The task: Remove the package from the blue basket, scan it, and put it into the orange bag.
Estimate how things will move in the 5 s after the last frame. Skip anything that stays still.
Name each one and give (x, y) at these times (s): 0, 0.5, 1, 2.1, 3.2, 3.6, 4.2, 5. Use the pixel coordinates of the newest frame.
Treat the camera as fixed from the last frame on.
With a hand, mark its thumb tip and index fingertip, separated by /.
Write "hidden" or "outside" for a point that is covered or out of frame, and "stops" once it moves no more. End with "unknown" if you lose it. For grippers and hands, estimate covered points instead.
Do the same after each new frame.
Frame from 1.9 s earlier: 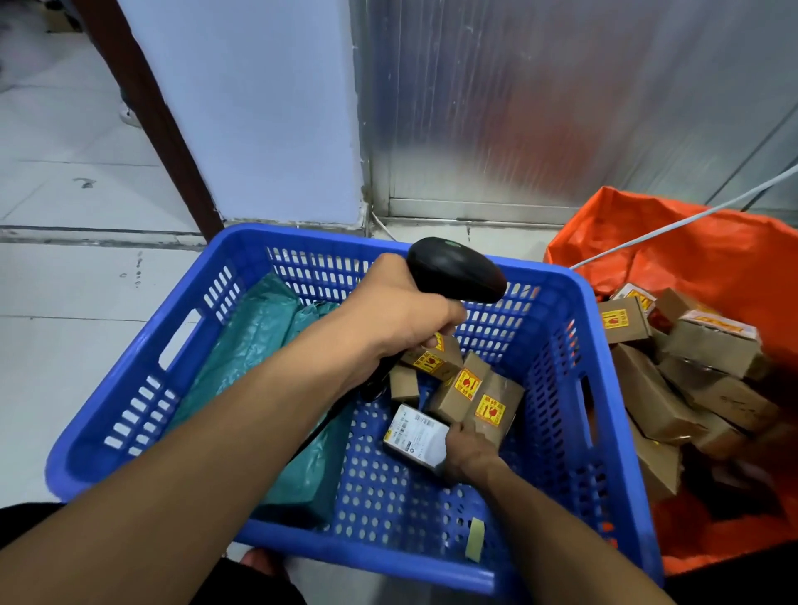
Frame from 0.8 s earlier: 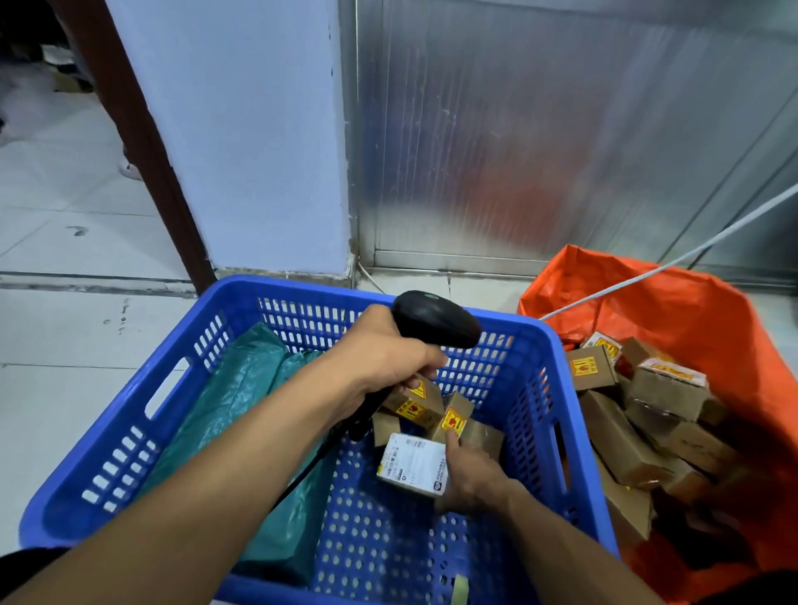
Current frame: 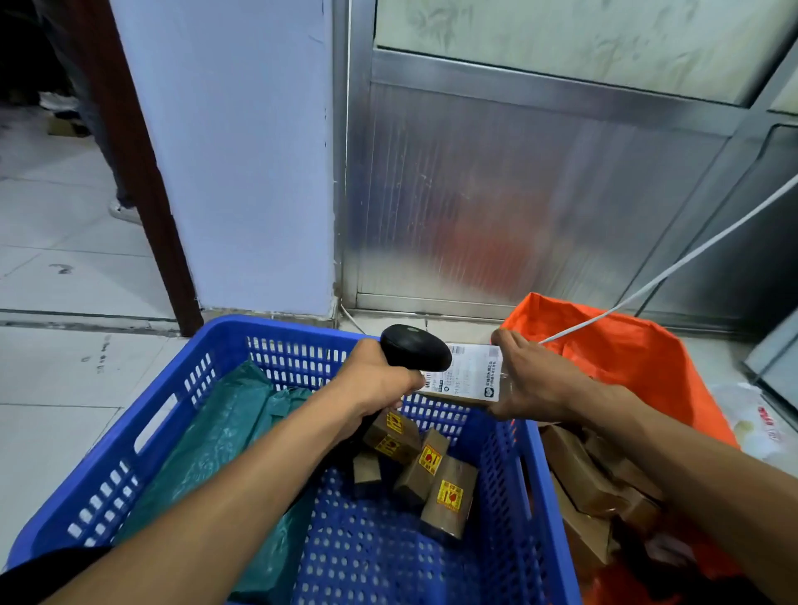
cardboard box with white shipping label: (464, 373) (478, 355) (459, 363) (453, 378) (671, 394) (674, 417) (578, 403) (526, 373)
left hand: (417, 384)/(413, 376) (423, 368)/(416, 360) (421, 378)/(416, 380) (418, 379)/(412, 375) (428, 389)/(423, 383) (434, 393)/(428, 388) (434, 395)/(431, 392) (420, 386)/(413, 379)
right hand: (487, 412)/(493, 349) (491, 398)/(509, 339) (474, 395)/(488, 326) (474, 411)/(484, 343) (659, 393)/(738, 413) (653, 414)/(741, 429) (611, 407)/(643, 407) (470, 440)/(472, 440)

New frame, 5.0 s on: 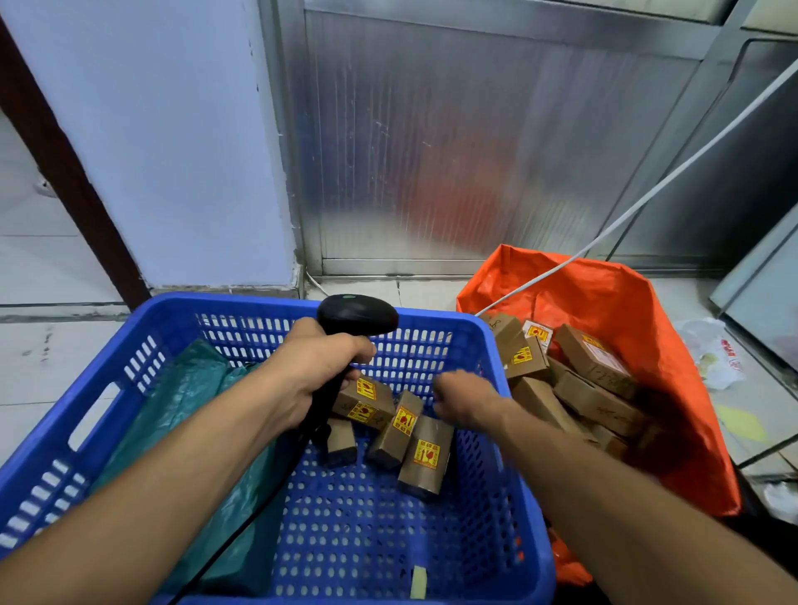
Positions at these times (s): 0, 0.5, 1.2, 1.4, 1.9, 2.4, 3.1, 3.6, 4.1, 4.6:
black handheld barcode scanner: (355, 319) (340, 318) (343, 326) (338, 321) (352, 313) (357, 308) (364, 308) (381, 316) stops
wide cardboard box with yellow stickers: (426, 455) (427, 447) (427, 447) (427, 441) (435, 452) (442, 395) (463, 337) (454, 329) (452, 338) (452, 342)
left hand: (372, 353)/(366, 346) (358, 351)/(358, 346) (358, 360)/(353, 356) (354, 357)/(352, 353) (363, 352)/(357, 342) (365, 349)/(359, 338) (376, 338)/(368, 330) (396, 345)/(388, 336) (396, 353)/(389, 344) (393, 353)/(390, 342)
right hand: (437, 402)/(440, 401) (411, 479)/(430, 458) (388, 476)/(438, 465) (394, 461)/(446, 453) (415, 414)/(446, 438) (451, 361)/(470, 388) (501, 327)/(484, 344) (490, 324)/(472, 338) (487, 325)/(469, 342) (485, 326)/(472, 346)

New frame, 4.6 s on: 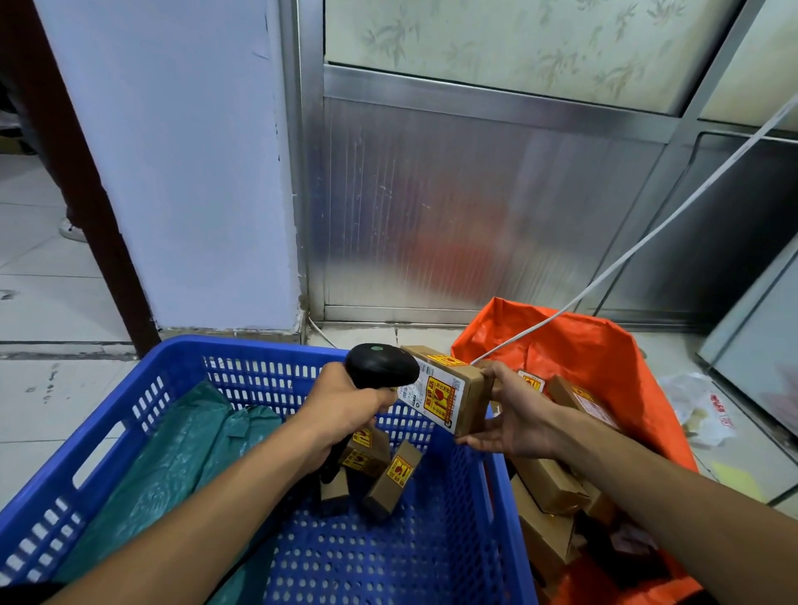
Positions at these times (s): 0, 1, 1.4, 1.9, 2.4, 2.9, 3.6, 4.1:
black handheld barcode scanner: (380, 369) (379, 372) (380, 376) (382, 380) (371, 374) (347, 360) (342, 344) (357, 348)
wide cardboard box with yellow stickers: (444, 390) (581, 389) (590, 409) (584, 418) stops
left hand: (389, 399)/(387, 389) (396, 404)/(388, 402) (393, 410)/(389, 400) (393, 413)/(390, 402) (377, 409)/(376, 399) (352, 396)/(354, 392) (351, 375)/(349, 374) (368, 380)/(361, 377)
right hand: (475, 376)/(463, 394) (597, 376)/(598, 389) (603, 402)/(622, 413) (589, 400)/(615, 420) (532, 359)/(531, 360) (363, 445)/(368, 433) (335, 469)/(316, 474) (353, 475)/(357, 443)

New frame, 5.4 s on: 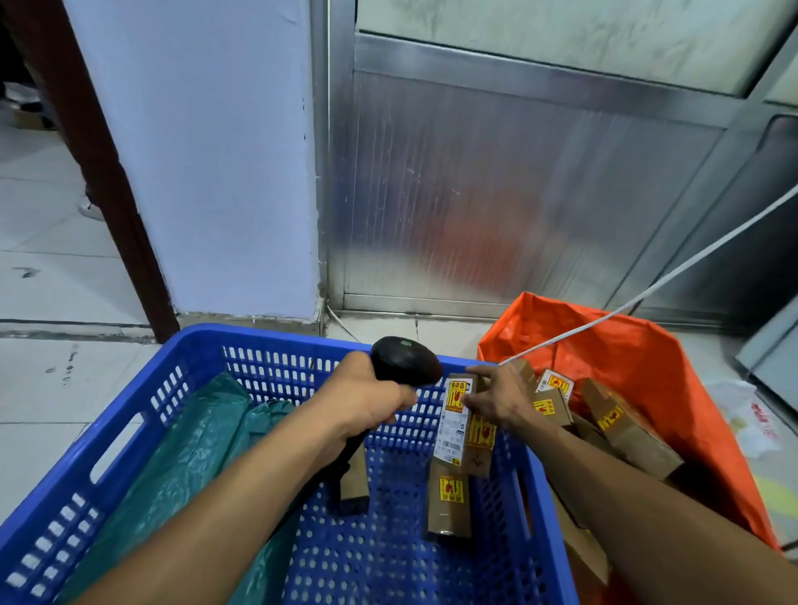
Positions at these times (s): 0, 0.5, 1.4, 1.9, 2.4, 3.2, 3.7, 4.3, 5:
black handheld barcode scanner: (404, 363) (419, 382) (425, 399) (430, 401) (425, 395) (432, 407) (433, 411) (425, 403) (359, 372)
cardboard box with white label and yellow stickers: (465, 424) (478, 395) (488, 390) (482, 394) (501, 391) (589, 413) (569, 409) (549, 412) (568, 408)
left hand: (411, 400)/(406, 387) (423, 421)/(415, 408) (426, 436)/(424, 428) (427, 442)/(431, 436) (430, 437)/(428, 427) (439, 447)/(437, 437) (441, 448)/(436, 434) (432, 441)/(428, 430) (365, 411)/(367, 409)
right hand: (460, 401)/(462, 373) (489, 367)/(499, 353) (513, 363)/(515, 353) (503, 365)/(505, 358) (537, 362)/(535, 360) (628, 395)/(628, 404) (588, 397)/(600, 399) (568, 407)/(566, 408) (476, 394)/(479, 409)

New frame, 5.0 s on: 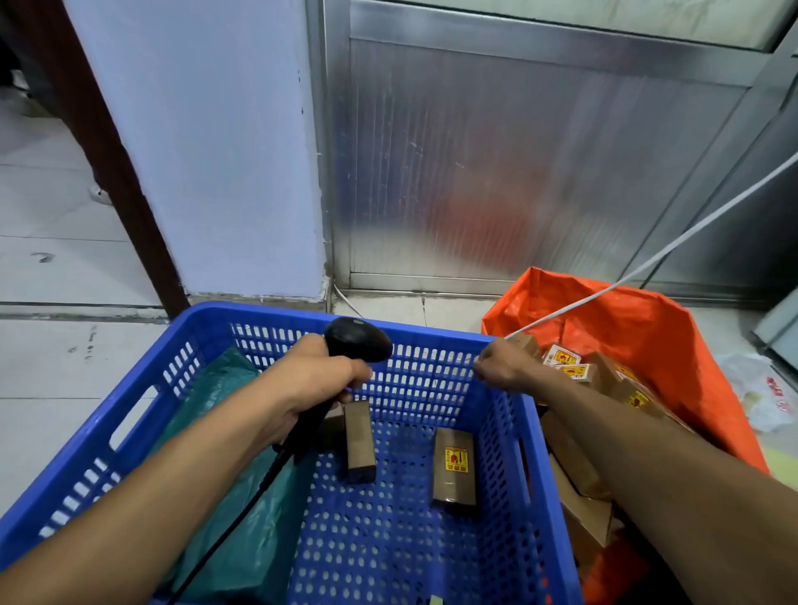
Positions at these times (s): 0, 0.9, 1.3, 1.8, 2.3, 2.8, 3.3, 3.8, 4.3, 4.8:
black handheld barcode scanner: (355, 342) (326, 313) (325, 305) (328, 303) (334, 310) (347, 314) (365, 329) stops
small cardboard box with yellow stickers: (359, 440) (354, 431) (360, 428) (380, 406) (380, 389) (418, 341) (428, 318) (422, 321) (421, 321) (429, 325)
left hand: (362, 379)/(364, 377) (339, 344)/(336, 343) (335, 338)/(333, 332) (337, 336)/(332, 328) (345, 348)/(342, 337) (355, 342)/(351, 334) (365, 360)/(362, 355) (373, 369)/(368, 363) (367, 368)/(365, 370) (369, 369)/(368, 359)
right hand: (476, 366)/(479, 381) (343, 484)/(347, 462) (347, 473)/(353, 452) (366, 452)/(398, 422) (409, 370)/(387, 414) (445, 318)/(419, 359) (463, 308)/(428, 343) (455, 307)/(420, 347) (451, 308)/(416, 347) (462, 306)/(430, 351)

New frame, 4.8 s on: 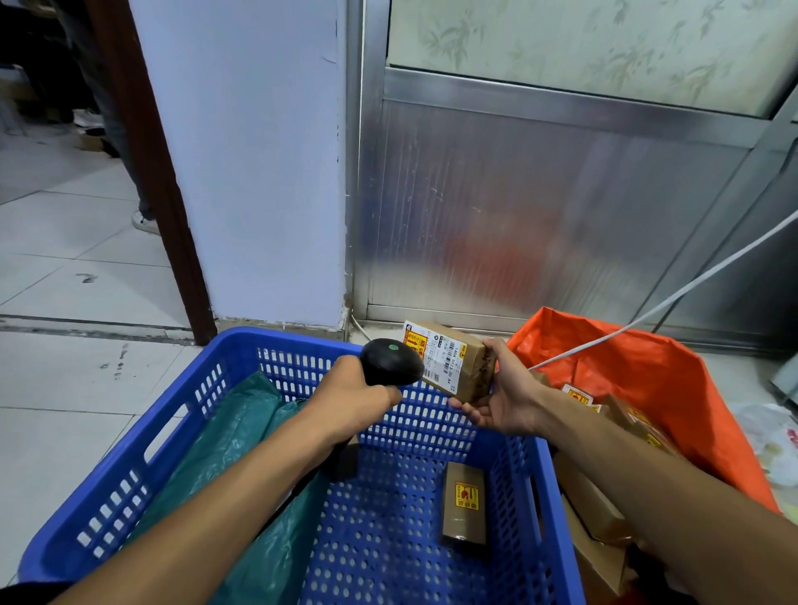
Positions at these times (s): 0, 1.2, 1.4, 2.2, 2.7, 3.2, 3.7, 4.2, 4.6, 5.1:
black handheld barcode scanner: (389, 364) (414, 381) (418, 384) (425, 392) (413, 384) (408, 385) (413, 395) (417, 395) stops
small cardboard box with yellow stickers: (446, 359) (653, 396) (672, 423) (657, 411) (637, 401) stops
slim cardboard box with yellow stickers: (464, 505) (464, 505) (464, 505) (464, 505) (464, 505) (464, 498) (463, 499) (452, 478) (453, 482) (483, 427)
left hand: (393, 397)/(392, 388) (416, 415)/(411, 412) (420, 420)/(414, 419) (427, 424)/(422, 419) (413, 417)/(407, 417) (409, 418)/(400, 417) (413, 426)/(407, 426) (417, 425)/(411, 425) stops
right hand: (479, 342)/(447, 384) (666, 385)/(685, 405) (679, 414)/(713, 438) (668, 420)/(684, 426) (547, 395)/(550, 408) (461, 530)/(465, 524) (435, 531)/(473, 506) (438, 481)/(473, 494) (462, 461)/(449, 481) (507, 401)/(499, 430)

